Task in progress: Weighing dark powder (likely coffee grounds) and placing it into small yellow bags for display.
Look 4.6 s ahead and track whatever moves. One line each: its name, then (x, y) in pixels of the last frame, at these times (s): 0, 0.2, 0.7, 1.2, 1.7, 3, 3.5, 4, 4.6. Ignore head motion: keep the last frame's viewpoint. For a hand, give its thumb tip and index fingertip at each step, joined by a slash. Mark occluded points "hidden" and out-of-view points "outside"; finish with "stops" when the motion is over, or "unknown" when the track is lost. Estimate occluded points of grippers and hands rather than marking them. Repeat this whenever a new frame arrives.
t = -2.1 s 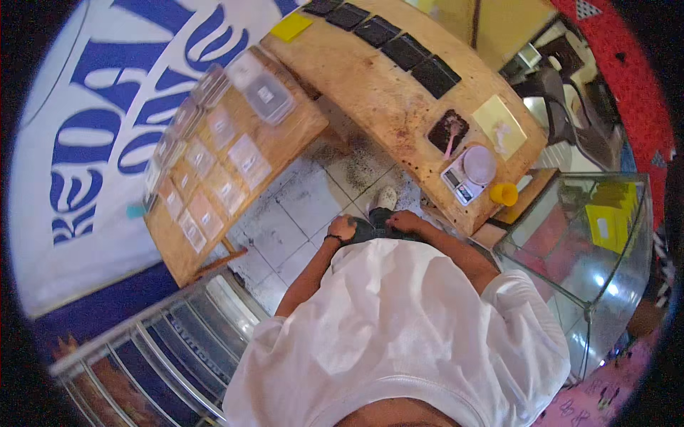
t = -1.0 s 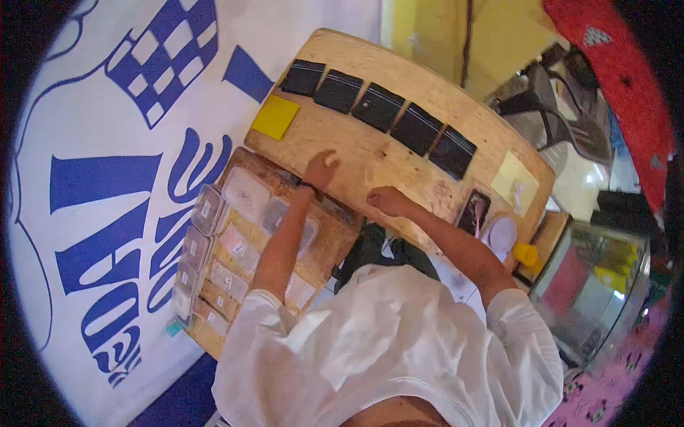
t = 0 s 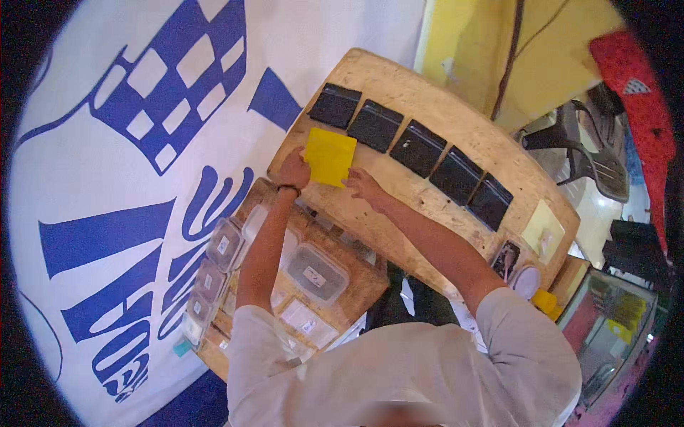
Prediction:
yellow foil-lined pouch: (329, 157) (368, 175) (495, 262) (497, 277) (486, 275) (478, 270) (472, 272) stops
left hand: (306, 162)/(302, 149) (335, 181)/(339, 167) (469, 261)/(471, 251) (494, 291)/(500, 268) (475, 268)/(478, 252) (466, 266)/(476, 260) (455, 271)/(466, 262) (451, 274)/(463, 265) (451, 277)/(462, 267)
right hand: (341, 181)/(348, 170) (385, 211)/(389, 190) (515, 274)/(514, 265) (501, 283)/(503, 284) (497, 287)/(499, 292) (490, 278)/(501, 273) (496, 278)/(494, 272) (491, 281)/(491, 289) (501, 270)/(498, 276)

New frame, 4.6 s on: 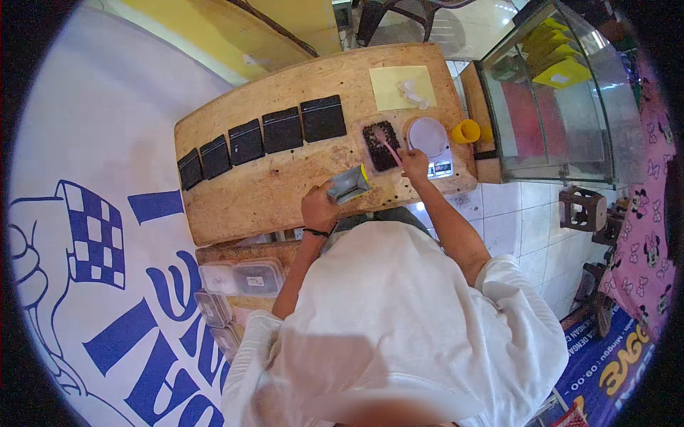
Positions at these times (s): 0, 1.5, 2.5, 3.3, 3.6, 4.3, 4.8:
yellow foil-lined pouch: (348, 184) (351, 183) (350, 180) (350, 167) (348, 162) (356, 154) (343, 156)
pink plastic spoon: (389, 147) (399, 123) (399, 137) (393, 155) (399, 145) (394, 137) (399, 105)
left hand: (331, 199)/(332, 184) (333, 199)/(335, 187) (331, 194)/(333, 182) (332, 181)/(334, 168) (332, 176)/(332, 164) (340, 171)/(339, 155) (328, 172)/(325, 157)
right hand: (398, 150)/(404, 157) (408, 148)/(410, 149) (410, 166)/(404, 159) (398, 174)/(394, 175) (408, 168)/(402, 169) (395, 170)/(390, 170) (406, 153)/(400, 145)

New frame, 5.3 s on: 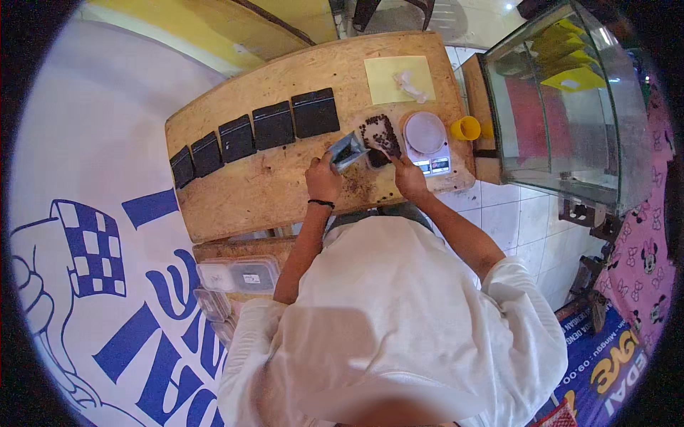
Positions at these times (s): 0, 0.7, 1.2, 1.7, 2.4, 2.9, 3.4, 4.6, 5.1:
pink plastic spoon: (385, 152) (392, 138) (391, 147) (401, 156) (389, 164) (395, 156) (390, 150) (387, 156) (398, 160)
right hand: (399, 169)/(393, 159) (404, 157)/(399, 142) (406, 166)/(400, 150) (414, 175)/(410, 162) (395, 176)/(391, 172) (409, 164)/(403, 164) (411, 160)/(404, 159) (406, 176)/(397, 165) (411, 174)/(406, 167)

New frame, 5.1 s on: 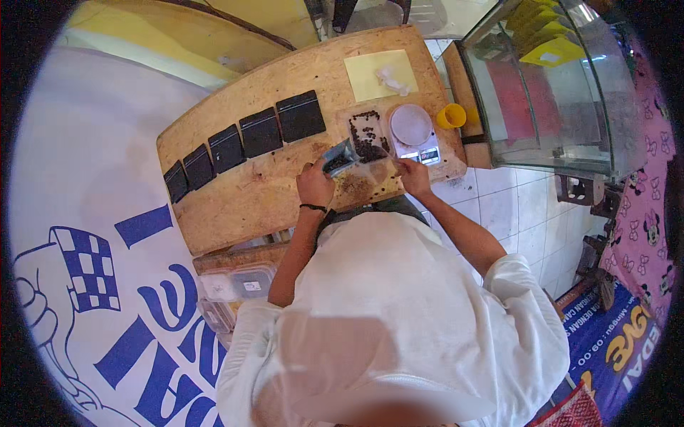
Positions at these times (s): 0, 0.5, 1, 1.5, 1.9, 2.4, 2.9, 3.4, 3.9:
pink plastic spoon: (386, 155) (380, 159) (388, 149) (348, 159) (390, 126) (384, 127) (379, 125) (385, 140) (391, 155)
right hand: (400, 168)/(395, 161) (393, 165)/(389, 161) (409, 157)/(403, 152) (376, 170)/(361, 163) (406, 139)/(400, 133) (389, 142)/(387, 137) (389, 141)/(383, 134) (397, 158)/(392, 145) (404, 174)/(397, 162)

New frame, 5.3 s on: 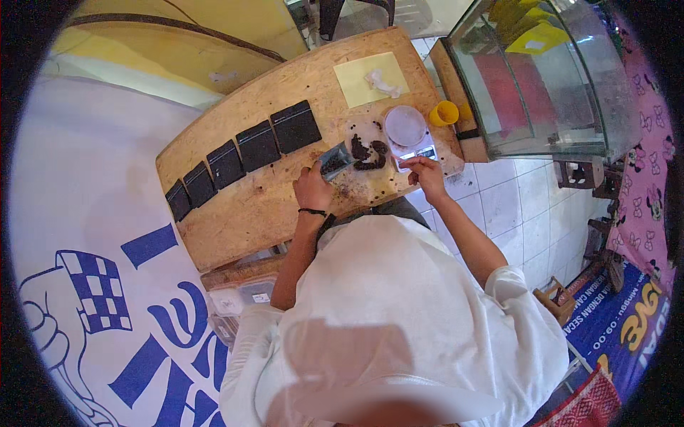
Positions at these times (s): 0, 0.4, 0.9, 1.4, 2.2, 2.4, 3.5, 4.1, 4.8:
pink plastic spoon: (389, 157) (365, 160) (366, 147) (370, 158) (373, 174) (372, 172) (352, 164) (374, 147) (391, 161)
right hand: (411, 165)/(404, 165) (388, 167)/(380, 165) (386, 169)/(379, 163) (387, 162)/(374, 153) (385, 183)/(380, 183) (384, 179)/(380, 178) (381, 175)/(374, 176) (390, 155)/(384, 151) (404, 185)/(398, 174)

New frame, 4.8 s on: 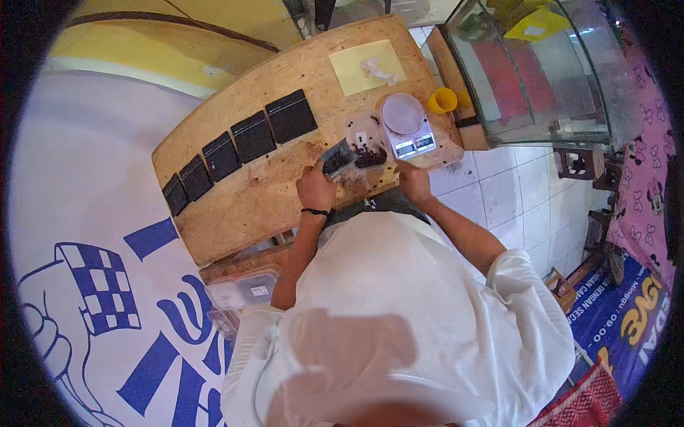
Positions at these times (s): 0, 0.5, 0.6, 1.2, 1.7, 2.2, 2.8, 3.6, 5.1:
pink plastic spoon: (389, 149) (379, 162) (376, 163) (374, 162) (380, 146) (346, 151) (377, 121) (382, 138) (386, 146)
right hand: (402, 173)/(396, 162) (396, 183)/(390, 176) (391, 183)/(386, 176) (389, 169)/(387, 167) (401, 154)/(398, 154) (372, 158)/(363, 155) (392, 136)/(384, 131) (398, 159)/(389, 145) (402, 167)/(395, 158)

